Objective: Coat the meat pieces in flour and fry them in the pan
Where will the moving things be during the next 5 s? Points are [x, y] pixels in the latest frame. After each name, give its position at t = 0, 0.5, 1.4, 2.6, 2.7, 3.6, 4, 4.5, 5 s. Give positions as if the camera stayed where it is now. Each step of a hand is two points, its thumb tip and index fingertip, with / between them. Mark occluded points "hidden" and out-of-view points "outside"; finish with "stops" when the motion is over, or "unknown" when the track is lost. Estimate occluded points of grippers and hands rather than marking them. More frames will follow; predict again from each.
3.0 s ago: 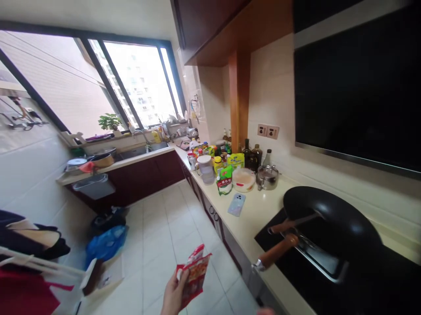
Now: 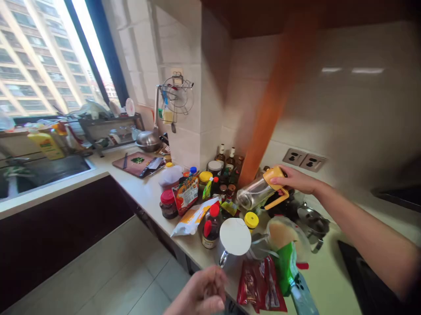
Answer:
clear glass oil dispenser: [254, 193] [276, 305] outside outside outside [18, 196] [13, 192] [1, 190] outside
yellow dispenser lid with handle: [275, 179] [320, 291] outside outside outside [33, 187] [27, 185] [17, 183] outside
left hand: [223, 302]/[228, 286] [255, 304]/[246, 271] outside outside outside [9, 200]/[23, 191] [1, 200]/[20, 190] outside/[11, 190] outside
right hand: [268, 182]/[269, 178] [316, 288]/[306, 278] outside outside outside [31, 182]/[42, 186] [25, 181]/[32, 183] [11, 179]/[19, 181] outside

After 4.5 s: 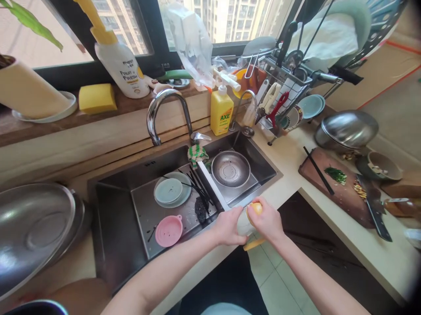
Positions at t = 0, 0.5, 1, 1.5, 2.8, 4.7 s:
clear glass oil dispenser: [245, 222] [240, 240] [358, 296] outside [415, 288] [399, 268]
yellow dispenser lid with handle: [257, 213] [247, 227] [380, 297] outside outside outside
left hand: [246, 237]/[245, 215] [245, 260]/[246, 227] [338, 296]/[349, 266] outside outside outside
right hand: [250, 205]/[253, 205] [248, 236]/[233, 215] outside/[417, 278] outside [408, 285]/outside [393, 274]/[406, 264]

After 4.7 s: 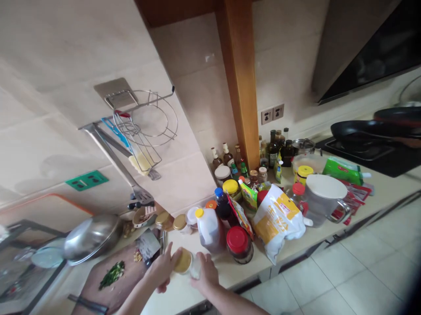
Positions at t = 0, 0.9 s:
clear glass oil dispenser: [194, 267] [194, 258]
yellow dispenser lid with handle: [182, 260] [171, 245]
left hand: [178, 244]/[179, 238] [172, 256]/[175, 234]

